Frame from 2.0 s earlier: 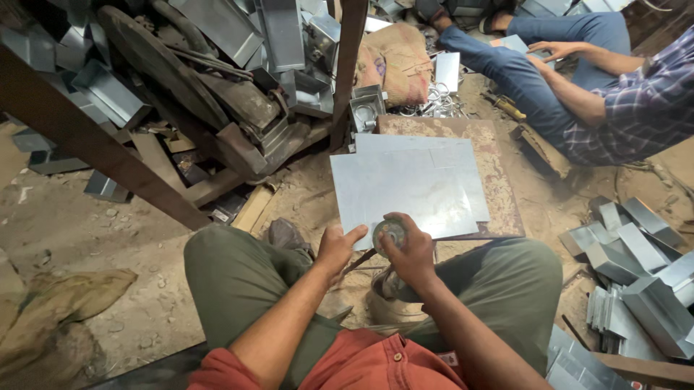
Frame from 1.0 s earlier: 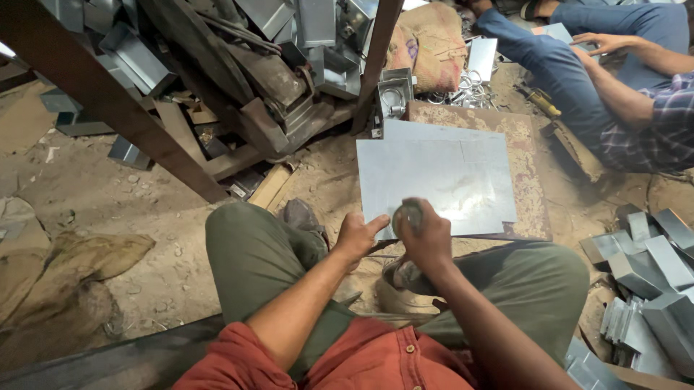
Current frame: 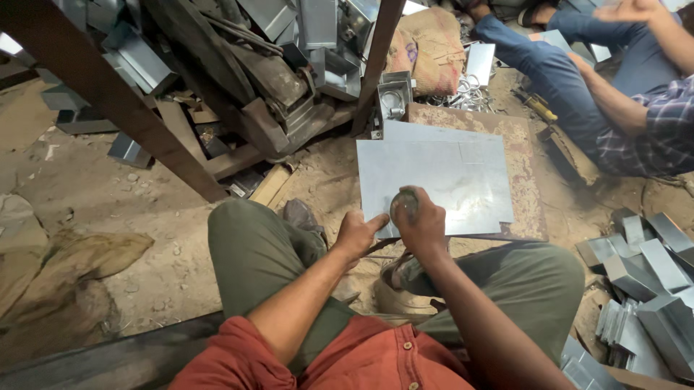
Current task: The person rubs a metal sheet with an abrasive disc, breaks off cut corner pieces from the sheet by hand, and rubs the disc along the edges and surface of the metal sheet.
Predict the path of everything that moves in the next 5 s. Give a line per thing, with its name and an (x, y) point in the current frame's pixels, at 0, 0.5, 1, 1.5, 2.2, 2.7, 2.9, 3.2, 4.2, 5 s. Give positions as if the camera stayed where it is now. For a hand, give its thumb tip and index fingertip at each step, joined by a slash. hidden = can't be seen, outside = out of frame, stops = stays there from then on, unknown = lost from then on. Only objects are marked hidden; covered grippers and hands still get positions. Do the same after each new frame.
round abrasive disc: (404, 208) (405, 204) (404, 210) (405, 222) (404, 208) (405, 229) (412, 253) (423, 244) (400, 196) (377, 195)
right hand: (398, 201)/(403, 189) (399, 197)/(405, 185) (399, 204)/(405, 190) (400, 215)/(404, 202) (398, 201)/(404, 188) (399, 224)/(406, 210) (405, 246)/(410, 231) (418, 237)/(428, 219) (402, 202)/(403, 179) (374, 202)/(365, 185)

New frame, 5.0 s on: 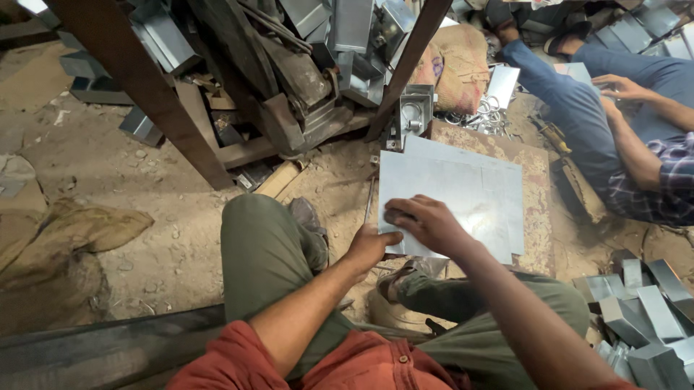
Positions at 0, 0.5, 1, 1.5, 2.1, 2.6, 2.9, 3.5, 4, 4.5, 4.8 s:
round abrasive disc: (399, 216) (380, 215) (383, 214) (388, 215) (401, 220) (398, 219) (403, 218) (403, 218) (416, 216) (420, 216) (386, 212)
right hand: (395, 222)/(388, 204) (381, 220)/(372, 202) (381, 221)/(375, 202) (387, 223)/(379, 203) (398, 227)/(388, 209) (393, 225)/(385, 211) (401, 225)/(393, 208) (398, 224)/(390, 207) (410, 223)/(406, 204) (412, 222)/(408, 199) (385, 220)/(378, 202)

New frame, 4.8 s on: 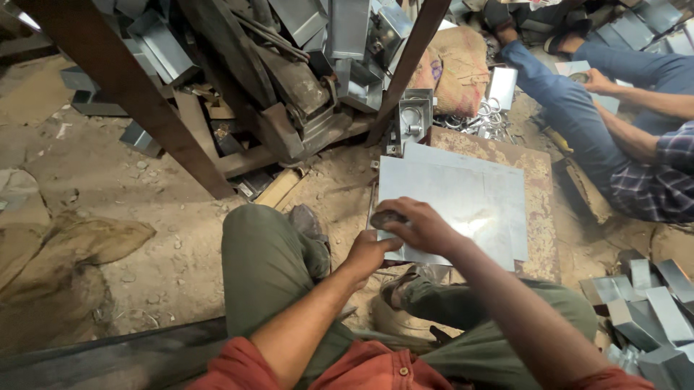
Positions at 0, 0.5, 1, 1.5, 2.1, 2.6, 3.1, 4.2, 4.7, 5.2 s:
large galvanized metal sheet: (446, 213) (446, 212) (454, 220) (465, 232) (476, 230) (464, 221) (466, 216) stops
round abrasive disc: (387, 219) (413, 221) (453, 298) (476, 298) (458, 318) (498, 309) (512, 301) (498, 292) stops
small square metal piece: hidden hidden hidden hidden (415, 198) (395, 231) (399, 252) (391, 245) hidden hidden
left hand: (399, 240)/(402, 238) (398, 240)/(402, 237) (404, 244)/(402, 242) (406, 260)/(400, 269) (422, 193)/(409, 176) (399, 227)/(387, 230) (404, 249)/(391, 250) (409, 248)/(399, 249) (406, 246)/(396, 248) (419, 278)/(414, 228)
right hand: (386, 226)/(379, 208) (410, 226)/(403, 207) (451, 294)/(449, 280) (487, 286)/(469, 280) (471, 304)/(456, 292) (511, 299)/(496, 275) (520, 291)/(514, 275) (512, 287)/(504, 279) (513, 298)/(509, 281) (505, 308)/(506, 280)

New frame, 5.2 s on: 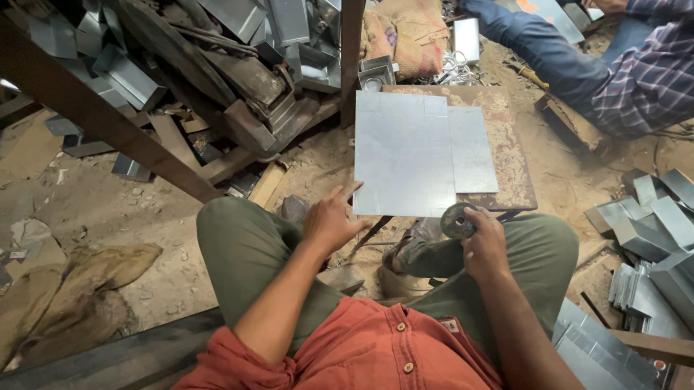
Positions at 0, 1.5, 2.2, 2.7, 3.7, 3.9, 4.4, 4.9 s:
round abrasive disc: (459, 221) (464, 220) (463, 219) (463, 220) (463, 218) (464, 218) (466, 215) (413, 213)
left hand: (371, 224)/(358, 178) (375, 224)/(353, 198) (374, 223)/(358, 220) (375, 223)/(358, 220) (374, 221)/(357, 217) (360, 227)/(350, 218) (373, 201)/(372, 211) (369, 200)/(372, 211)
right hand: (468, 237)/(462, 210) (478, 215)/(471, 205) (476, 208)/(474, 207) (476, 208)/(474, 206) (475, 217)/(474, 207) (478, 215)/(476, 205) (475, 206)/(472, 200) (413, 202)/(420, 190)

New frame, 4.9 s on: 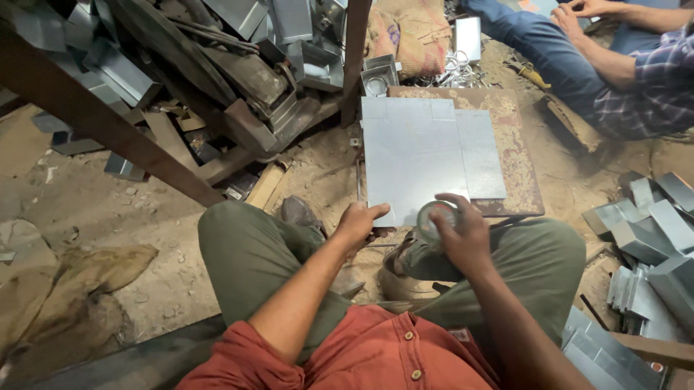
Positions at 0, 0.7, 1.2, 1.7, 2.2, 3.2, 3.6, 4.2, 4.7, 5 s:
round abrasive disc: (436, 221) (404, 213) (403, 209) (405, 196) (405, 197) (409, 229) (420, 194) (371, 183) (374, 185) (359, 185)
right hand: (436, 210)/(443, 197) (393, 201)/(402, 193) (393, 197)/(402, 189) (394, 186)/(406, 179) (395, 187)/(404, 180) (399, 223)/(404, 215) (415, 199)/(430, 176) (369, 193)/(369, 174) (372, 194)/(368, 176) (361, 195)/(357, 176)

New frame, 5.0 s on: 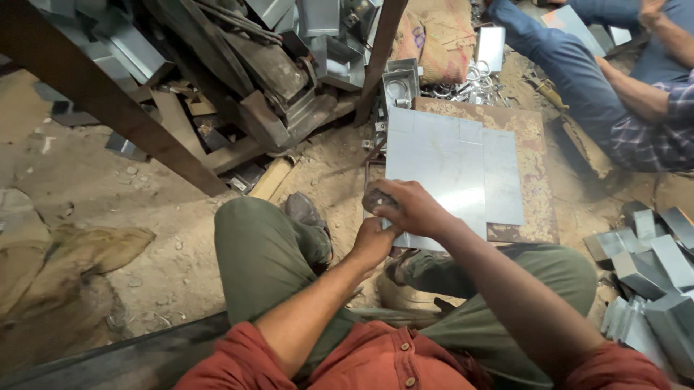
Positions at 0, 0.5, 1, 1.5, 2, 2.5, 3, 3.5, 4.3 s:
round abrasive disc: (380, 200) (394, 203) (404, 204) (404, 204) (383, 201) (379, 199) (391, 203) (423, 213) (425, 282)
right hand: (381, 211)/(379, 191) (389, 214)/(379, 188) (399, 213)/(392, 192) (395, 214)/(388, 194) (381, 210)/(375, 190) (378, 209)/(371, 189) (386, 211)/(379, 192) (412, 210)/(425, 192) (418, 279)/(426, 259)

